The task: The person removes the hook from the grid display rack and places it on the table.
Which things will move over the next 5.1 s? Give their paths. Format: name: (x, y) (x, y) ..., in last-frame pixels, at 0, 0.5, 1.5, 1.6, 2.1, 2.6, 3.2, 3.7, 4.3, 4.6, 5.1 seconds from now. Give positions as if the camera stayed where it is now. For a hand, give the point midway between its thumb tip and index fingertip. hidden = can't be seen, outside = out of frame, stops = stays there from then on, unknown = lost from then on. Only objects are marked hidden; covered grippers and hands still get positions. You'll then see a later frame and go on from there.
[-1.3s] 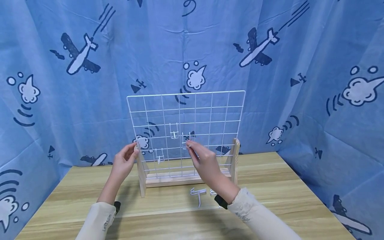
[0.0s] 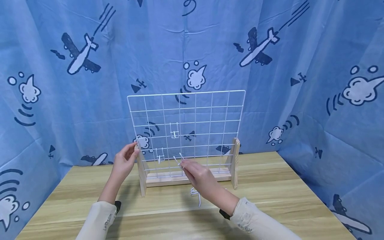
white metal hook: (180, 162) (179, 165) (177, 173) (177, 173) (177, 178) (178, 182) (177, 188) (178, 191) stops
right hand: (188, 167) (188, 171) (187, 178) (187, 179) (185, 181) (186, 184) (187, 191) (189, 196) (188, 199) stops

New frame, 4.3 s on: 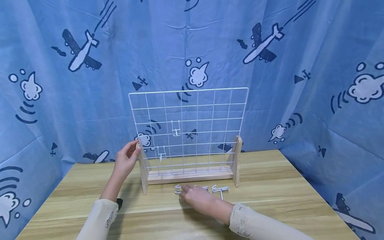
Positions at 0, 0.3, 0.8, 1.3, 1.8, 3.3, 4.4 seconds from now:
white metal hook: (180, 190) (179, 191) (179, 192) (179, 193) (178, 193) (182, 203) (182, 203)
right hand: (190, 197) (191, 198) (191, 199) (193, 200) (188, 197) (173, 164) (167, 157)

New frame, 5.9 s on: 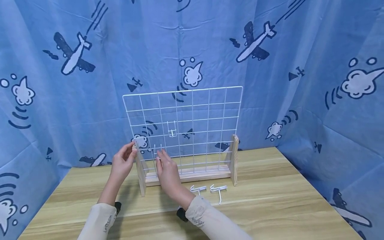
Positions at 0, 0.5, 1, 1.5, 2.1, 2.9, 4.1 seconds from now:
white metal hook: (158, 154) (158, 154) (159, 155) (160, 158) (162, 163) (167, 165) (180, 168)
right hand: (163, 155) (164, 156) (165, 158) (167, 161) (170, 165) (175, 168) (189, 172)

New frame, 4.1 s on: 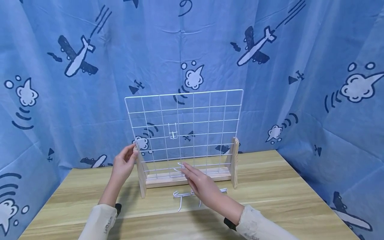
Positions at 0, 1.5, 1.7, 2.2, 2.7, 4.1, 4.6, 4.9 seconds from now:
white metal hook: (181, 169) (203, 180) (204, 182) (206, 188) (207, 193) (208, 198) stops
right hand: (190, 174) (212, 184) (213, 187) (214, 191) (215, 196) (218, 200) (214, 207) (214, 211)

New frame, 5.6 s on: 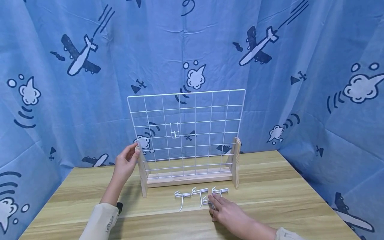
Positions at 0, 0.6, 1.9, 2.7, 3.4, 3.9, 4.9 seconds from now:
right hand: (216, 215) (220, 209) (203, 175) (193, 154) (186, 139) (181, 136) (179, 133)

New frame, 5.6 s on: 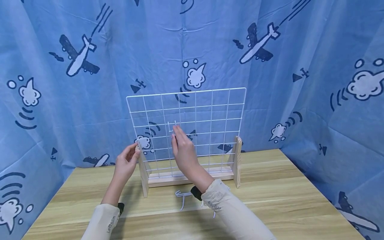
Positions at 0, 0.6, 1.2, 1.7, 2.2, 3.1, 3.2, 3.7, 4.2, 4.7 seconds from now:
white metal hook: (172, 131) (172, 129) (174, 130) (178, 133) (182, 138) (188, 147) (189, 148) (192, 154) (193, 162) (193, 171)
right hand: (179, 131) (179, 130) (181, 131) (186, 136) (190, 141) (197, 151) (198, 153) (201, 158) (202, 167) (201, 176)

